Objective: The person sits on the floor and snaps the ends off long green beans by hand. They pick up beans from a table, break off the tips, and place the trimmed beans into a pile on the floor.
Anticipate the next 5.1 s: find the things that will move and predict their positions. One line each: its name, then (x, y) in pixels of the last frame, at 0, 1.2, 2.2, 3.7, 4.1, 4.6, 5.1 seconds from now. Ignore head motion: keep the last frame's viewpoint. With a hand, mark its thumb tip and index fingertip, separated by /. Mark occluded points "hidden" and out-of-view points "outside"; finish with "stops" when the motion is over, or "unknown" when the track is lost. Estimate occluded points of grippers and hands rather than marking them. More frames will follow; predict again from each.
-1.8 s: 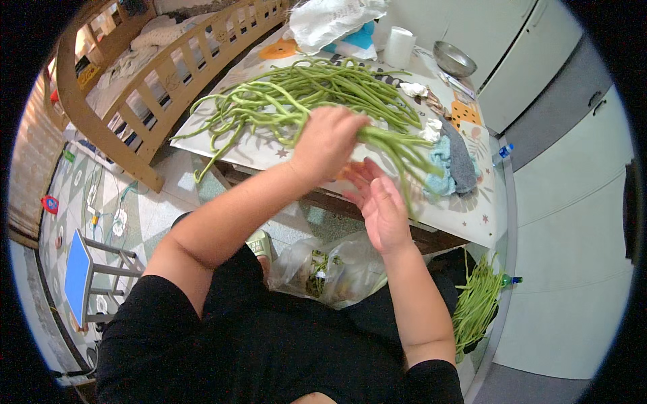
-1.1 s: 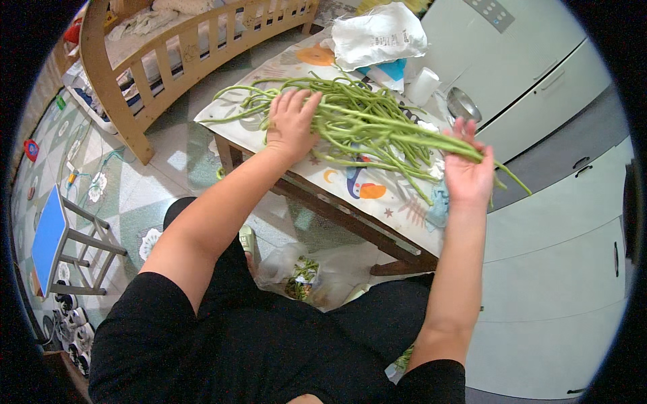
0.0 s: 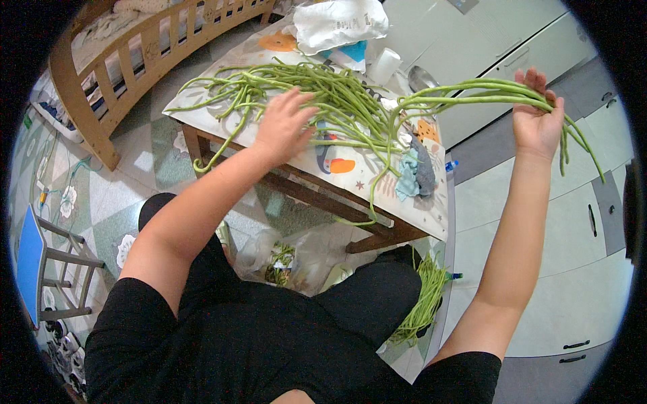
bunch of long green beans: (480, 93) (454, 161) (444, 170) (418, 146) (423, 138) (436, 145) (425, 161)
left hand: (309, 128)/(317, 108) (307, 186)/(300, 187) (301, 215)/(305, 217) (333, 242)/(345, 235) (355, 236)/(364, 237) (327, 242)/(326, 240) (317, 235)/(320, 231)
right hand: (557, 101)/(548, 96) (541, 128)/(541, 147) (550, 118)/(556, 132) (519, 119)/(505, 124) (520, 112)/(510, 117) (530, 127)/(522, 134) (513, 127)/(509, 142)

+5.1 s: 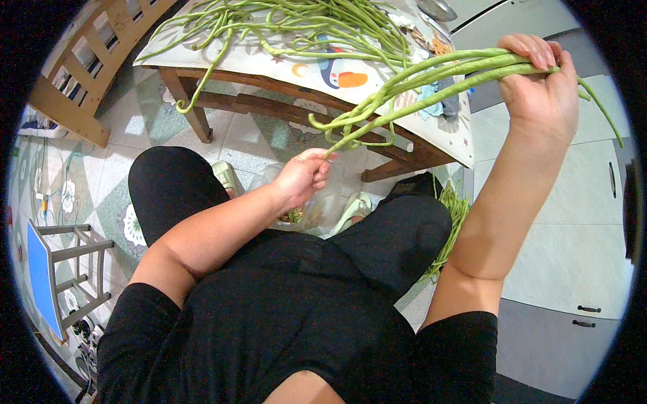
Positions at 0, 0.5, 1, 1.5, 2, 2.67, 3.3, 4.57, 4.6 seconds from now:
bunch of long green beans: (455, 69) (464, 68) (453, 63) (457, 60) (444, 115) (461, 172) (432, 183) (405, 190) (405, 190)
left hand: (328, 162)/(330, 157) (311, 161)/(315, 160) (337, 164)/(351, 140) (330, 160)/(335, 164) (311, 179)/(319, 180) (274, 212)/(282, 199) (330, 166)/(344, 180) (327, 209)/(338, 212) (327, 205)/(337, 209)
right hand: (555, 46)/(555, 59) (575, 52)/(577, 71) (557, 32)/(566, 61) (567, 47)/(571, 64) (533, 60)/(538, 82) (506, 151)/(470, 140) (421, 185)/(416, 182) (394, 202)/(391, 198) (395, 202)/(391, 198)

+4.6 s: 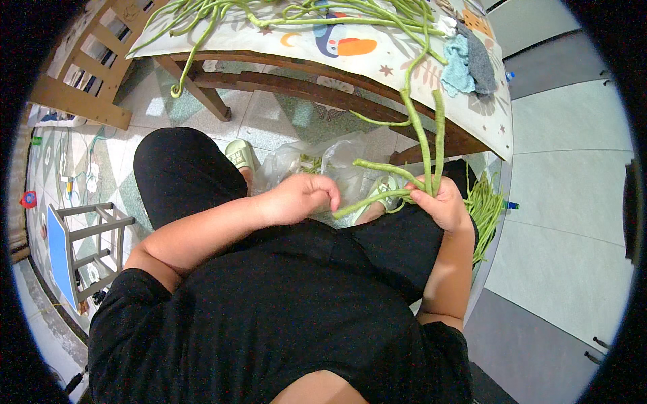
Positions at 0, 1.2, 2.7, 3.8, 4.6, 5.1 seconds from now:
bunch of long green beans: (425, 182) (402, 201) (405, 190) (497, 251) (480, 233) hidden
left hand: (330, 194)/(343, 199) (324, 177)/(340, 169) (333, 181)/(340, 170) (325, 167)/(331, 166) (346, 138)/(344, 126) (355, 138)/(355, 145)
right hand: (411, 195)/(408, 189) (396, 215)/(392, 210) (391, 206)/(389, 193) (519, 226)/(520, 232) (489, 235)/(490, 238) (421, 146)/(424, 129)

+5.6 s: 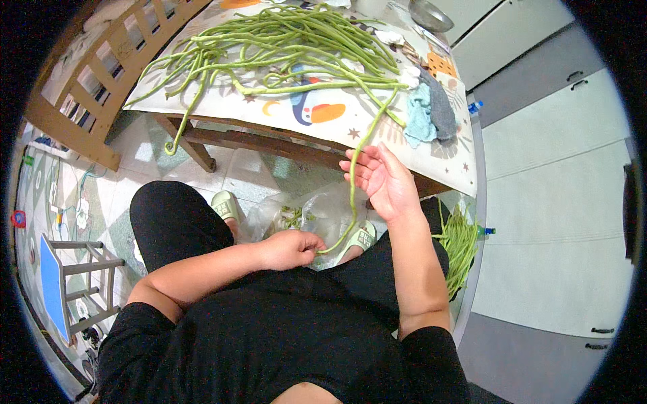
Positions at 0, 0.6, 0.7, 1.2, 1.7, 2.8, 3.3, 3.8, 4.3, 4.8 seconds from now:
long green bean with a curved tail: (353, 167) (384, 174) (371, 181) (345, 191) (321, 203) (374, 187) (371, 186) (346, 181) (341, 190) (344, 187)
long green bean: hidden hidden hidden hidden (330, 80) (332, 63) (328, 67) (329, 125) (326, 130) (327, 143)
left hand: (314, 254)/(322, 250) (295, 226)/(296, 228) (293, 228)/(291, 232) (290, 205)/(288, 209) (273, 168)/(276, 164) (266, 62)/(266, 50) (274, 116)/(273, 111) (324, 205)/(322, 195) (311, 196)/(322, 196) (286, 224)/(286, 224)
right hand: (383, 146)/(364, 148) (380, 173)/(367, 162) (372, 178)/(357, 169) (346, 193)/(338, 190) (335, 209)/(329, 204) (363, 187)/(359, 199) (358, 186)/(354, 199) (337, 177)/(326, 184) (320, 187)/(326, 186) (327, 182)/(332, 182)

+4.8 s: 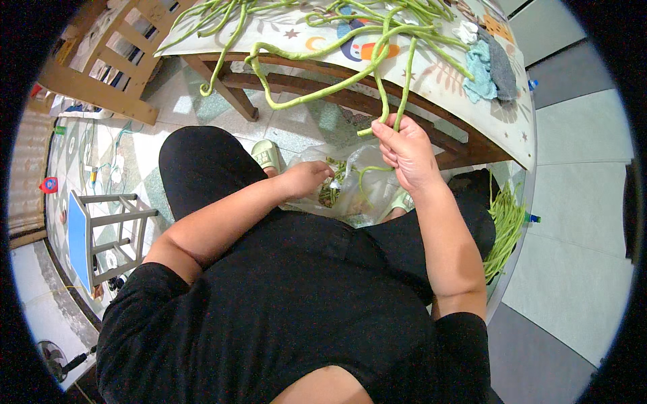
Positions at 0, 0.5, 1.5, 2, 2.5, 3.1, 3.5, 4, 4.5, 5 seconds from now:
long green bean with a curved tail: (396, 129) (400, 127) (363, 164) (392, 144) (386, 153) (372, 144) (376, 143) (372, 148) (377, 150) (376, 167)
long green bean: (378, 71) (370, 72) (370, 72) (370, 72) (370, 72) (370, 72) (370, 72) (390, 49) (400, 75) (401, 76)
long bent green bean: (339, 87) (334, 93) (354, 105) (364, 83) (361, 82) (357, 79) (351, 89) (392, 99) (394, 108) (387, 119)
long wavy green bean: (323, 53) (323, 53) (323, 53) (323, 53) (323, 53) (328, 30) (337, 74) (382, 110) (386, 119) (381, 128)
left hand: (328, 174)/(328, 174) (254, 68)/(257, 59) (323, 144)/(325, 148) (295, 126)/(298, 131) (289, 100)/(288, 102) (259, 23)/(263, 26) (290, 119)/(298, 128) (348, 172)/(346, 183) (327, 194)/(324, 200) (404, 82)/(420, 102)
right hand: (376, 125)/(382, 126) (381, 129)/(387, 141) (341, 167)/(345, 162) (369, 142)/(366, 136) (365, 156)/(362, 145) (367, 160)/(359, 146) (365, 152)/(361, 145) (343, 135)/(346, 150) (349, 138)/(350, 150) (344, 175)/(347, 185)

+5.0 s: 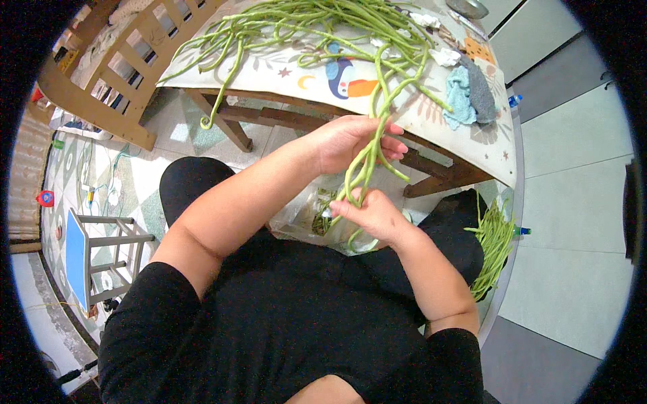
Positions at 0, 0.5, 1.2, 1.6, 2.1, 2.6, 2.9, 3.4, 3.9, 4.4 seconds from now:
long green bean with a curved tail: (362, 197) (417, 171) (416, 176) (405, 201) (408, 205) (394, 210) (392, 208) (386, 207) (361, 220) (350, 209)
long green bean: (379, 116) (400, 143) (416, 156) (390, 179) (400, 184) (377, 191) (378, 190) (378, 188) (355, 211) (348, 203)
long bent green bean: (371, 151) (406, 160) (414, 160) (390, 181) (399, 188) (376, 197) (374, 196) (376, 193) (348, 210) (341, 204)
long wavy green bean: (364, 162) (398, 164) (404, 167) (389, 195) (394, 203) (382, 209) (377, 205) (368, 203) (344, 211) (334, 204)
left hand: (385, 116)/(401, 134) (403, 193)/(403, 202) (370, 165)/(371, 159) (372, 180)/(350, 192) (315, 120)/(323, 141) (336, 134)/(341, 160) (328, 164)/(339, 171) (374, 204)/(383, 167) (359, 185)/(353, 183) (362, 192)/(377, 183)
right hand: (333, 206)/(336, 214) (422, 150)/(395, 146) (399, 164)/(389, 180) (383, 206)/(385, 214) (383, 214)/(386, 214) (377, 222)/(378, 218) (374, 218)/(374, 217) (364, 210)/(366, 219) (347, 234)/(337, 239) (382, 196)/(348, 201)

